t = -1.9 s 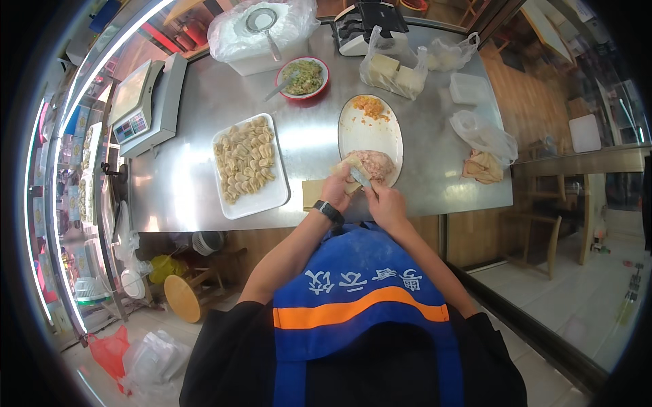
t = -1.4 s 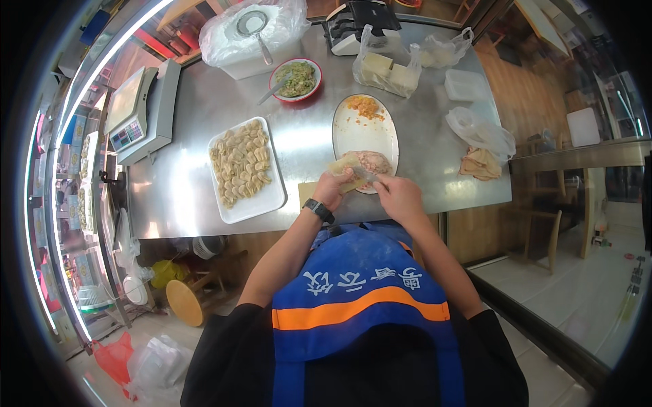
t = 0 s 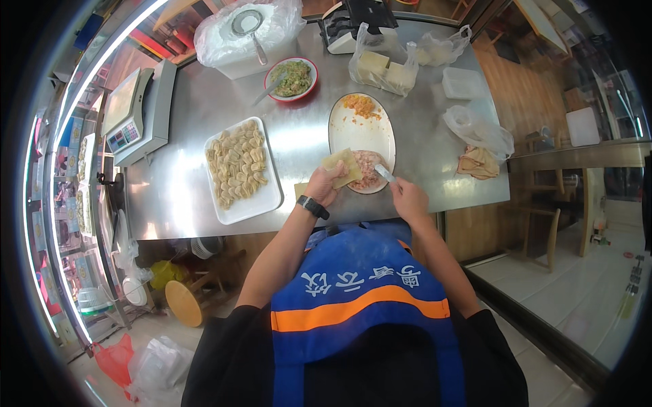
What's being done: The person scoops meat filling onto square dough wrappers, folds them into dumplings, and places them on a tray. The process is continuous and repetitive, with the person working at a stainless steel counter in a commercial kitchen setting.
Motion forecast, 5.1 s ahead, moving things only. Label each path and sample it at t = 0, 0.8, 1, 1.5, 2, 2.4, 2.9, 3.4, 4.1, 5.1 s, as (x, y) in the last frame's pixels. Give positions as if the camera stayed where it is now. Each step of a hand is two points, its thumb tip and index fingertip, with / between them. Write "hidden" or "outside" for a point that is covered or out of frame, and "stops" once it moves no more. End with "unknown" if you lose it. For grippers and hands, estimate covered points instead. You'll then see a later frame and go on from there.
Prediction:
flat metal filling spatula: (385, 174) (366, 178) (363, 185) (366, 206) (359, 201) (389, 212) (372, 207) (375, 216) (372, 188) (369, 184)
square yellow dough wrapper: (342, 167) (359, 174) (355, 178) (359, 205) (347, 200) (318, 195) hidden hidden (264, 173) (264, 173)
left hand: (341, 162)/(348, 157) (344, 159)/(360, 157) (353, 187)/(357, 176) (361, 209)/(360, 202) (356, 203)/(349, 197) (330, 190)/(332, 198) (296, 175)/(290, 189) (279, 183)/(270, 173) (315, 204)/(313, 199) (290, 175)/(301, 168)
right hand: (392, 183)/(396, 185) (373, 180)/(381, 189) (374, 187)/(380, 193) (370, 209)/(379, 216) (369, 204)/(379, 210) (398, 216)/(398, 222) (383, 211)/(385, 218) (388, 221)/(389, 228) (379, 194)/(385, 201) (369, 187)/(372, 192)

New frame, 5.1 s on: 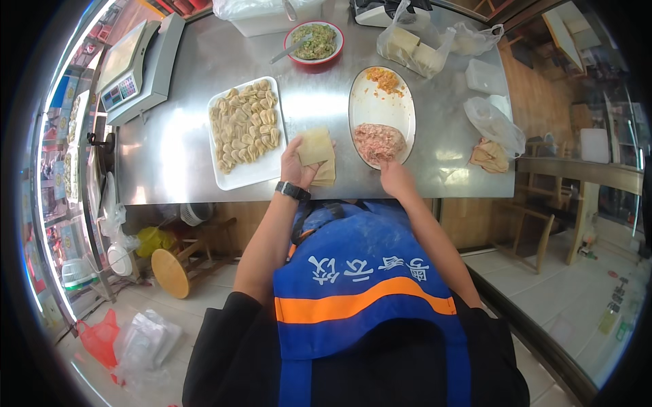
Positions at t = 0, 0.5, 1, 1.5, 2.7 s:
flat metal filling spatula: (384, 160) (376, 161) (368, 163) (361, 166) (356, 157)
square yellow dough wrapper: (315, 147) (352, 158) (354, 159) (348, 160) (342, 149)
left hand: (306, 140)/(318, 134) (350, 145)/(352, 153) (344, 140)/(351, 152) (334, 147)/(349, 150) (324, 138)/(341, 138)
right hand: (385, 163)/(385, 169) (376, 160)/(381, 168) (375, 163)/(373, 175) (366, 174)/(370, 184) (366, 163)/(369, 170)

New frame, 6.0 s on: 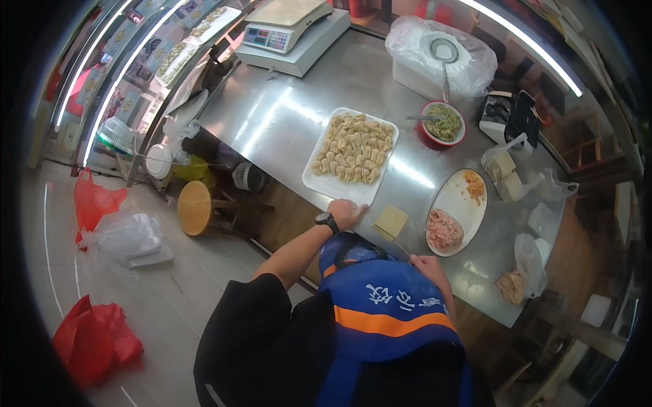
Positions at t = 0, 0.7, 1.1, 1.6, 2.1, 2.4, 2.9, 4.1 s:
flat metal filling spatula: (403, 249) (409, 255) (424, 256) (441, 250) (441, 250) (438, 248) (435, 246) (428, 233)
square yellow dough wrapper: (391, 221) (391, 221) (391, 221) (398, 220) (400, 221) (413, 221) (422, 240) (433, 226)
left hand: (366, 207)/(349, 216) (321, 196)/(318, 182) (383, 230)/(383, 225) (384, 226)/(383, 224) (389, 212)/(399, 213) (409, 216)/(410, 215) (421, 223)/(419, 232) (427, 219)/(427, 223)
right hand: (412, 255)/(411, 266) (416, 262)/(412, 273) (430, 264)/(425, 275) (442, 255)/(440, 265) (442, 255)/(439, 267) (441, 253)/(438, 264) (438, 250)/(436, 262) (432, 243)/(421, 250)

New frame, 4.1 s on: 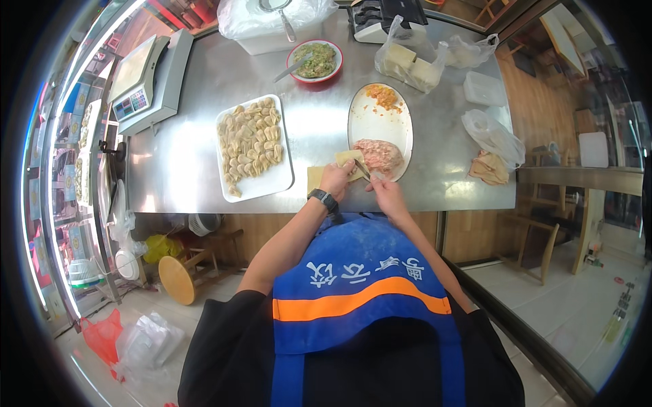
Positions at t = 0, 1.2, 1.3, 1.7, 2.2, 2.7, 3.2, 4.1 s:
flat metal filling spatula: (364, 171) (379, 168) (379, 168) (383, 168) (382, 167) (379, 170) (387, 168) (368, 170)
square yellow dough wrapper: (352, 165) (362, 161) (362, 161) (366, 160) (364, 162) (362, 162) (368, 159) (361, 159)
left hand: (352, 159)/(356, 161) (354, 150)/(362, 153) (356, 150)/(364, 154) (361, 152)/(367, 154) (359, 151)/(365, 153) (358, 150)/(366, 151) (361, 150)/(368, 151) (346, 146)/(362, 147)
right hand: (372, 178)/(369, 190) (387, 177)/(381, 190) (388, 175)/(383, 188) (396, 171)/(391, 182) (394, 170)/(388, 181) (385, 177)/(386, 183) (396, 171)/(389, 186) (379, 179)/(382, 186)

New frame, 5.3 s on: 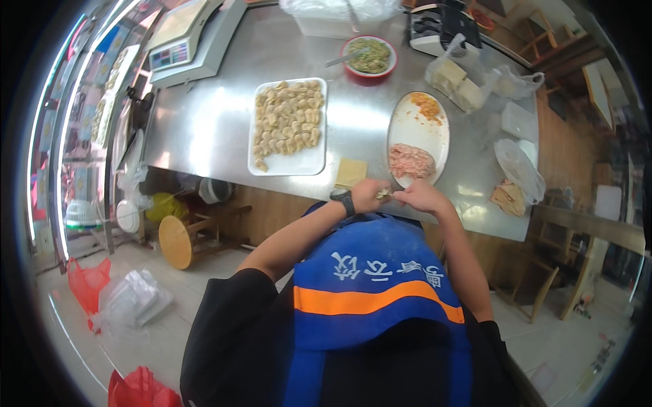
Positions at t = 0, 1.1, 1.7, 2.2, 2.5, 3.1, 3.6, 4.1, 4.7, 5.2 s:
flat metal filling spatula: (390, 194) hidden (406, 204) (414, 177) (419, 185) (411, 154) (401, 156) (396, 161) (389, 167) (403, 178)
square yellow dough wrapper: (383, 193) hidden (267, 159) stops
square yellow dough wrapper: (351, 172) (351, 172) (351, 172) (355, 170) (355, 174) (363, 151) (379, 150) (380, 149) (375, 164) (376, 153)
left hand: (390, 199)/(387, 195) (305, 156)/(295, 168) (338, 184)/(337, 178) (353, 180)/(348, 180) (343, 164)/(345, 167) (363, 147)/(366, 144) (381, 152)/(382, 153) (383, 142)/(380, 154) (367, 148)/(376, 152) (363, 140)/(378, 143)
right hand: (396, 196)/(404, 205) (416, 210)/(416, 224) (418, 208)/(415, 223) (416, 179)/(418, 193) (421, 187)/(419, 199) (413, 167)/(416, 168) (402, 166)/(406, 168) (399, 168)/(399, 174) (394, 176)/(394, 186) (408, 188)/(407, 194)

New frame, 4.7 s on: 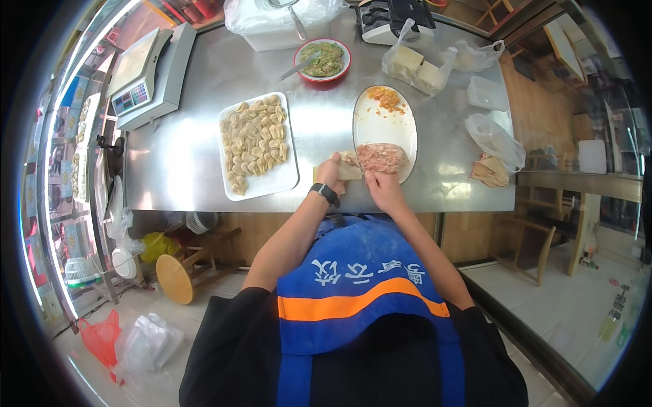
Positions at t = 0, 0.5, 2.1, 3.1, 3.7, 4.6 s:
flat metal filling spatula: (362, 167) (376, 175) (367, 188) (387, 190) (403, 182) hidden
square yellow dough wrapper: (347, 166) (345, 156) (338, 187) (248, 180) stops
square yellow dough wrapper: (317, 176) (317, 176) (317, 176) (317, 176) (330, 179) (329, 150)
left hand: (336, 152)/(346, 154) (331, 146)/(346, 145) (343, 189)/(342, 185) (279, 193)/(271, 183) (330, 191)/(328, 187) (328, 146)/(334, 144)
right hand: (368, 175)/(370, 184) (384, 184)/(384, 189) (385, 191)/(390, 199) (398, 195)/(398, 208) (407, 187)/(409, 198) (379, 166)/(380, 168)

